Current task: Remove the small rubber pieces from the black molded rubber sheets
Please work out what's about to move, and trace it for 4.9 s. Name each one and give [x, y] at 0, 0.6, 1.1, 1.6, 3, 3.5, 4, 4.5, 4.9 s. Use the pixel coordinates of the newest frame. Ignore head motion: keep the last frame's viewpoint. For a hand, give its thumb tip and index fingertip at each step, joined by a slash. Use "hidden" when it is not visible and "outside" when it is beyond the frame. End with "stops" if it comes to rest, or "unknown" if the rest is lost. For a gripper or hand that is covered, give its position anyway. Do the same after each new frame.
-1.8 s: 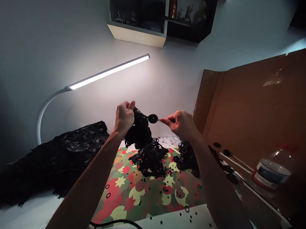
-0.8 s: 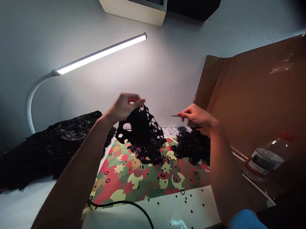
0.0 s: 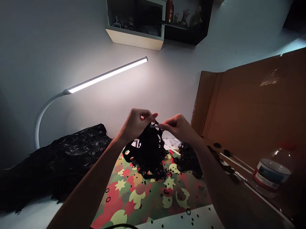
black perforated rubber sheet: [148, 144] [152, 137] [149, 136] [157, 138] [154, 133] [157, 135] [158, 133] [152, 127] [151, 124]
metal tweezers: [161, 125] [165, 119] [161, 119] [164, 114] [171, 114] [174, 113] [173, 113] [172, 115] [170, 114]
left hand: [160, 114]/[155, 124] [161, 121]/[157, 111] [156, 122]/[153, 108] [165, 122]/[153, 105] [161, 121]/[144, 87] [163, 119]/[145, 87] [166, 120]/[146, 87] [161, 116]/[123, 83] [158, 112]/[121, 80]
right hand: [156, 126]/[167, 135] [162, 117]/[173, 129] [158, 116]/[167, 125] [163, 111]/[170, 124] [170, 109]/[175, 125] [173, 109]/[177, 124] [170, 112]/[181, 125] [166, 112]/[181, 127] [165, 111]/[181, 127]

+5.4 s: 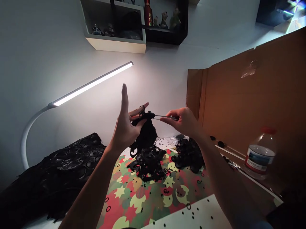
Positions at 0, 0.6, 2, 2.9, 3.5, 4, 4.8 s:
black perforated rubber sheet: [145, 134] [146, 139] [144, 143] [135, 136] [144, 140] [133, 133] [139, 151]
metal tweezers: [164, 117] [160, 119] [156, 123] [152, 126] [157, 128] [162, 126] [177, 130]
small black rubber disc: [150, 115] [151, 119] [148, 123] [142, 127] [151, 129] [155, 128] hidden
left hand: [152, 119]/[123, 86] [151, 124]/[144, 93] [146, 117]/[136, 95] [133, 114]/[119, 96] [144, 118]/[131, 97] [123, 112]/[101, 95] [142, 122]/[141, 106]
right hand: [158, 119]/[166, 123] [155, 119]/[160, 123] [152, 123]/[158, 128] [147, 124]/[162, 135] [149, 126]/[164, 134] [154, 123]/[171, 133] [174, 131]/[185, 135]

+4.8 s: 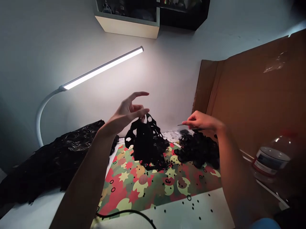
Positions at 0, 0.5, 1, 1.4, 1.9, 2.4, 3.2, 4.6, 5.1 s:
black perforated rubber sheet: [145, 141] [153, 147] [148, 147] [149, 150] [152, 149] [165, 126] [162, 126] [162, 124] [154, 126]
metal tweezers: [184, 125] [161, 129] [159, 131] [159, 135] [162, 131] [176, 111] [173, 114] [172, 106] [168, 109]
left hand: [150, 113]/[149, 96] [155, 111]/[155, 94] [158, 113]/[159, 98] [161, 117]/[162, 100] [163, 115]/[164, 106] [168, 118]/[163, 107] [164, 117]/[151, 100] [161, 117]/[147, 104] [158, 109]/[149, 99]
right hand: [180, 125]/[192, 130] [158, 132]/[171, 136] [156, 135]/[167, 137] [156, 137]/[178, 138] [158, 131]/[178, 136] [171, 110]/[179, 120] [168, 113]/[179, 123] [166, 100]/[175, 119] [165, 109]/[176, 120]

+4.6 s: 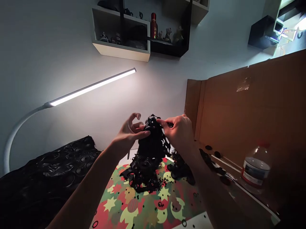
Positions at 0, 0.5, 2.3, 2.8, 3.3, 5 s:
black perforated rubber sheet: [153, 140] [145, 143] [125, 141] [113, 136] [120, 140] hidden
metal tweezers: [163, 122] [158, 125] [149, 137] [171, 127] [190, 141] [165, 127]
small black rubber disc: hidden hidden [138, 132] [158, 123] [176, 146] hidden
small black rubber disc: hidden hidden [123, 131] [108, 126] [113, 130] [153, 130]
left hand: [151, 133]/[138, 120] [148, 126]/[141, 116] [123, 117]/[108, 117] [104, 115]/[91, 115] [122, 115]/[115, 109] unknown
right hand: [156, 116]/[165, 134] [156, 126]/[167, 135] [151, 139]/[163, 146] [168, 130]/[177, 139] [185, 142]/[195, 145] [164, 127]/[171, 134]

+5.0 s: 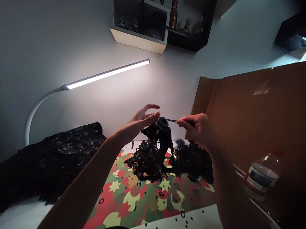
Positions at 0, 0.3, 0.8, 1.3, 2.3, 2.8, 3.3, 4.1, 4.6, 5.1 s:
black perforated rubber sheet: hidden [161, 134] [159, 132] [156, 134] [150, 137] [150, 137] [134, 127] [139, 137] [147, 143] [148, 143]
metal tweezers: [176, 121] [176, 122] [169, 118] [168, 120] [163, 123] [160, 126] [162, 125] [176, 129] [160, 124] [160, 124]
small black rubber disc: [163, 123] [162, 122] [158, 119] [155, 119] [153, 122] [149, 121] [150, 121] hidden hidden hidden
right hand: [175, 121]/[180, 129] [176, 121]/[181, 130] [170, 118]/[175, 127] [164, 117]/[173, 129] [158, 123]/[166, 132] [154, 123]/[166, 134] [159, 125]/[169, 133] [175, 130]/[185, 137] [158, 123]/[164, 134] [158, 123]/[165, 134]

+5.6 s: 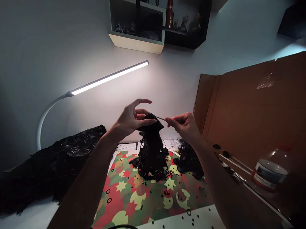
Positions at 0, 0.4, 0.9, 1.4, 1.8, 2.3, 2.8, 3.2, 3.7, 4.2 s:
black perforated rubber sheet: [152, 140] [153, 141] [152, 135] [154, 134] [158, 137] [152, 132] [145, 130] [167, 135] [170, 136] [155, 152]
metal tweezers: [164, 120] [161, 121] [169, 118] [168, 118] [167, 119] [167, 118] [163, 116] [179, 111] [189, 107] [191, 129]
small black rubber disc: hidden hidden [153, 113] [155, 113] [160, 116] [158, 113] [156, 112] [170, 103] [180, 102] [186, 130]
left hand: [157, 122]/[152, 103] [161, 126]/[151, 110] [157, 114]/[151, 106] [160, 120]/[154, 104] [164, 124]/[154, 100] [159, 113]/[128, 90] [154, 113]/[133, 94] [166, 120]/[158, 97] [163, 123]/[163, 106] [161, 128]/[165, 120]
right hand: [163, 119]/[169, 130] [162, 120]/[166, 130] [167, 117]/[173, 129] [166, 116]/[171, 129] [164, 116]/[173, 130] [162, 118]/[169, 130] [161, 114]/[172, 131] [175, 110]/[179, 122] [186, 104]/[192, 121] [188, 125]/[199, 133]

